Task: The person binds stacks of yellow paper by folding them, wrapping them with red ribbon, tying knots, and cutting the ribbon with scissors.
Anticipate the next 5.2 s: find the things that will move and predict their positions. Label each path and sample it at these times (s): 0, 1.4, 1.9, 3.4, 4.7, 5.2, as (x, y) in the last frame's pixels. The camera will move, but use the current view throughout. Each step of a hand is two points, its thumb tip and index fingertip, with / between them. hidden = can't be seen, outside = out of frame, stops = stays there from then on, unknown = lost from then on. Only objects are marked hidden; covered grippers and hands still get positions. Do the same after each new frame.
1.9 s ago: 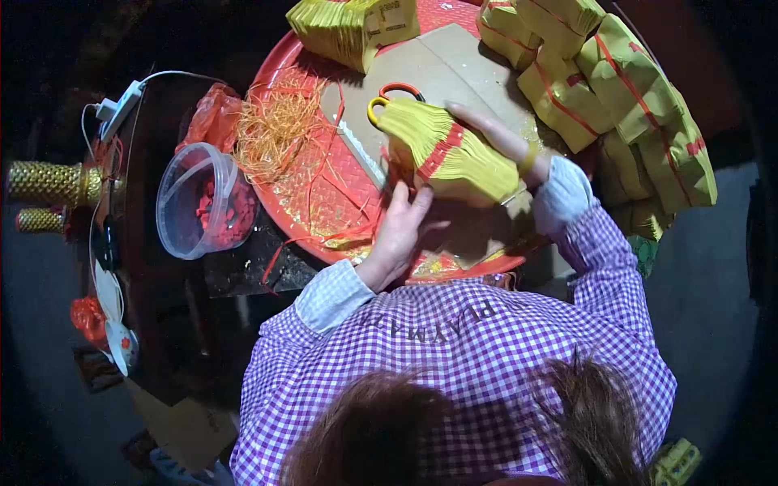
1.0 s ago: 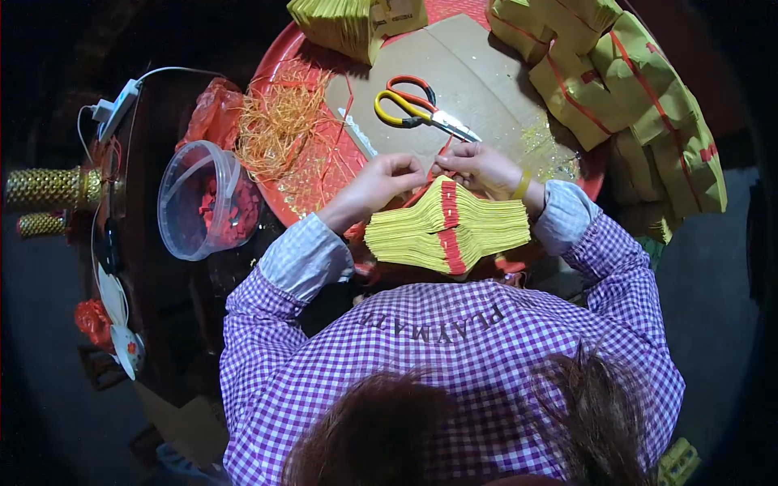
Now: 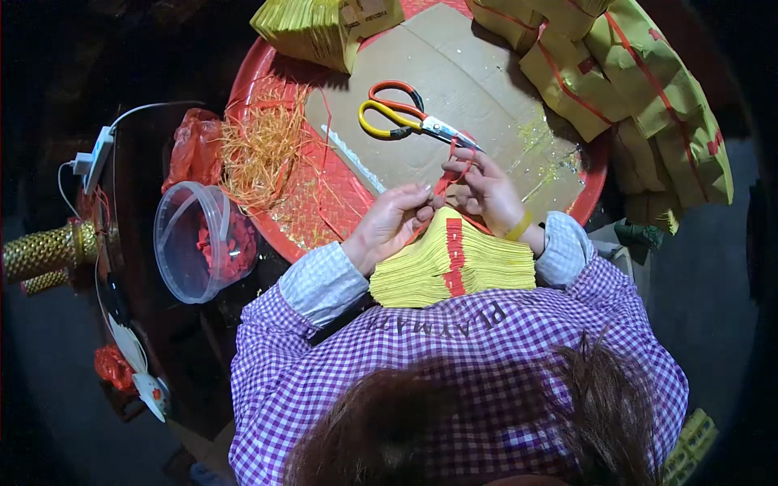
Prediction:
long red ribbon: (447, 177) (436, 165) (437, 173) (438, 155) (450, 175) (453, 176)
left hand: (424, 190)/(431, 191) (425, 193)/(436, 194) (417, 198)/(427, 204) (441, 165)/(448, 170) (436, 210)/(445, 206) (423, 210)/(428, 210)
right hand: (462, 171)/(450, 164) (444, 199)/(444, 201) (463, 191)/(459, 183) (440, 202)/(441, 201) (448, 198)/(446, 181) (469, 194)/(467, 184)

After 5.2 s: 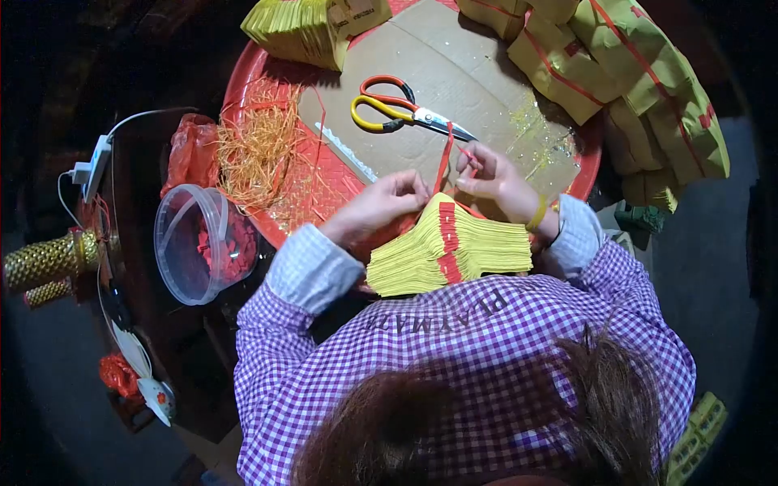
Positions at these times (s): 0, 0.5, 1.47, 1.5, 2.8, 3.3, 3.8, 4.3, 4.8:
yellow paper stack with red edge marks: (447, 245) (447, 245) (447, 245) (447, 245) (447, 245) (448, 208) (449, 197) (454, 207) (477, 18)
scissors with red and yellow handles: (413, 114) (411, 119) (379, 211) (379, 211) (323, 175) stops
long red ribbon: (444, 160) (422, 137) (411, 129) (411, 129) (400, 131) (400, 131) (400, 131) (400, 131) (429, 180)
left hand: (417, 199)/(423, 198) (376, 120)/(381, 98) (366, 230)/(368, 226) (370, 232)/(371, 225) (402, 275)/(406, 236) (396, 198)/(399, 191) (394, 223)/(373, 176) (417, 223)/(419, 170) (404, 174)/(399, 154)
right hand: (462, 180)/(460, 170) (432, 96)/(423, 107) (416, 91)/(412, 101) (415, 91)/(412, 101) (501, 276)/(481, 219) (484, 187)/(470, 182) (500, 212)/(497, 156) (503, 228)/(487, 180) (520, 37)/(531, 15)

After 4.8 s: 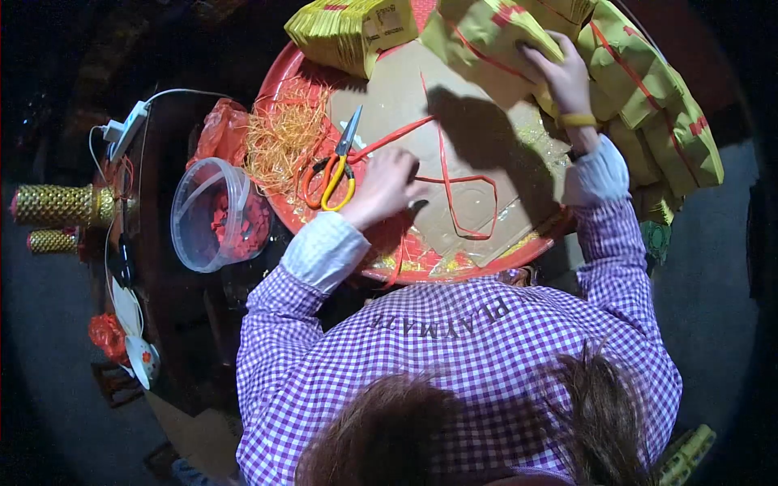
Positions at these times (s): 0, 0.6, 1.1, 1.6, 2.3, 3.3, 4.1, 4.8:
long red ribbon: (438, 180) (420, 130) (414, 55) (402, 117) (428, 151) (415, 220) (420, 199) (420, 199)
left hand: (416, 172)/(413, 155) (351, 117)/(364, 127) outside (137, 158)/(142, 157) (329, 172)/(347, 164) (384, 191)/(391, 161) (353, 36)/(334, 21) (359, 43)/(352, 24)
right hand: (524, 56)/(535, 38) (519, 100)/(510, 92) (485, 116)/(455, 114) (684, 158)/(673, 144) (536, 167)/(546, 177) (539, 273)/(537, 271) (563, 257)/(560, 245) (531, 230)/(518, 203)

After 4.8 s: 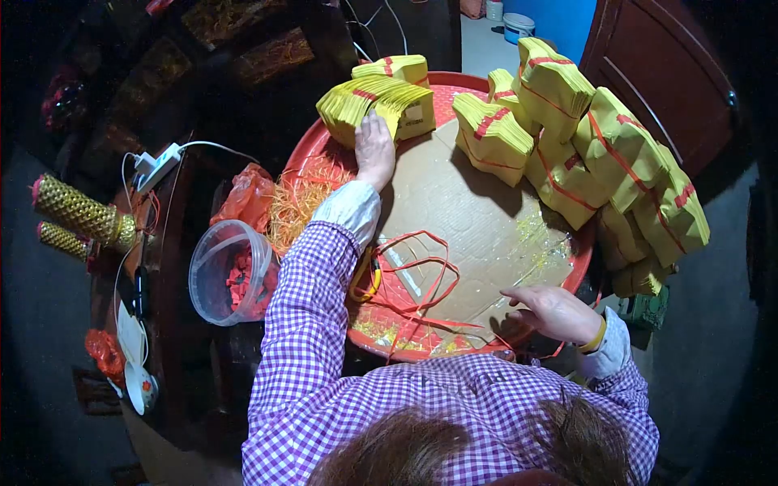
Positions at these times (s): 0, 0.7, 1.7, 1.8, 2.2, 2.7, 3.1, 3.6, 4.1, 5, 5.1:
curved stack of yellow paper: (406, 112) (406, 112) (406, 112) (406, 112) (406, 112) (406, 112) (406, 112) (406, 112) (401, 108) (467, 212) (464, 226)
left hand: (382, 133)/(378, 113) (381, 132)/(374, 119) (377, 135)/(373, 122) (376, 136)/(373, 123) (375, 136)/(370, 124) (380, 137)/(376, 126) (378, 136)/(367, 119) (372, 146)/(367, 126) (373, 144)/(369, 124) (415, 234)/(408, 188) (422, 261)/(416, 219)
right hand: (522, 316)/(512, 292) (509, 320)/(498, 297) (504, 315)/(496, 295) (503, 315)/(494, 295) (504, 315)/(495, 296) (502, 316)/(495, 296) (502, 316)/(496, 296) (500, 312)/(493, 294) (499, 313)/(492, 296) (496, 241)/(509, 198) (487, 259)/(488, 222)

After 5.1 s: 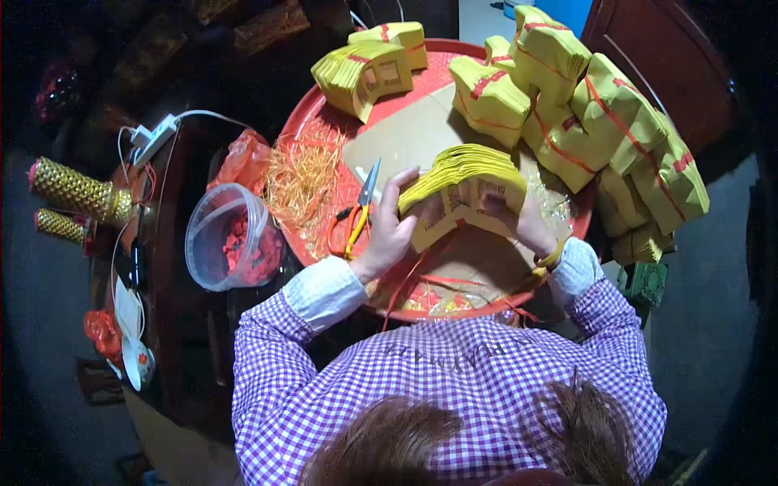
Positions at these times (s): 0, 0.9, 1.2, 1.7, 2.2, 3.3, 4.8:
scissors with red and yellow handles: (362, 208) (328, 194) (331, 191) (331, 191) (331, 191) hidden hidden
curved stack of yellow paper: (462, 186) (466, 169) (468, 165) (473, 190) (464, 211) (457, 280) (457, 280)
left hand: (420, 212)/(413, 169) (389, 189)/(371, 148) (436, 214)/(411, 158) (443, 221)/(437, 179) (472, 234)/(475, 225) (364, 79)/(345, 63) (353, 80)/(344, 66)
right hand: (486, 212)/(486, 176) (508, 192)/(515, 166) (490, 195)/(497, 163) (512, 139)/(485, 156) (487, 163)/(484, 176) (503, 184)/(498, 181) (496, 199)/(492, 198)

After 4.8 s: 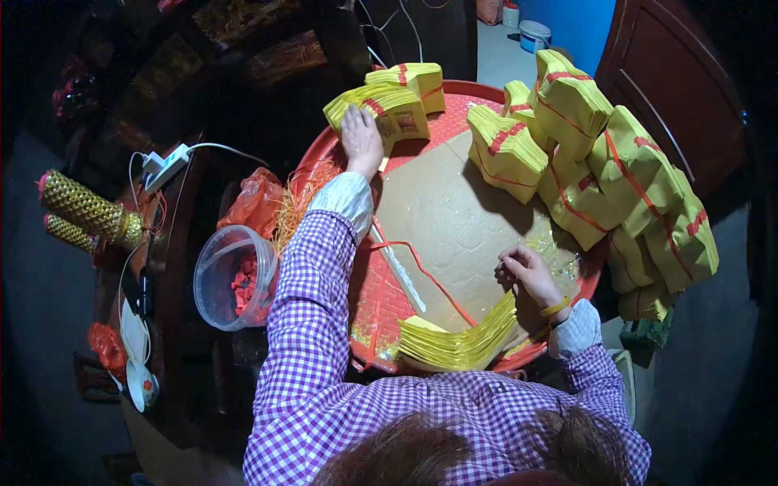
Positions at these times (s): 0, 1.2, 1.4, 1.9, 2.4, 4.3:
left hand: (369, 125)/(360, 109) (371, 127)/(364, 112) (368, 124)/(362, 110) (372, 129)/(368, 114) (365, 125)/(355, 117) (379, 128)/(376, 109)

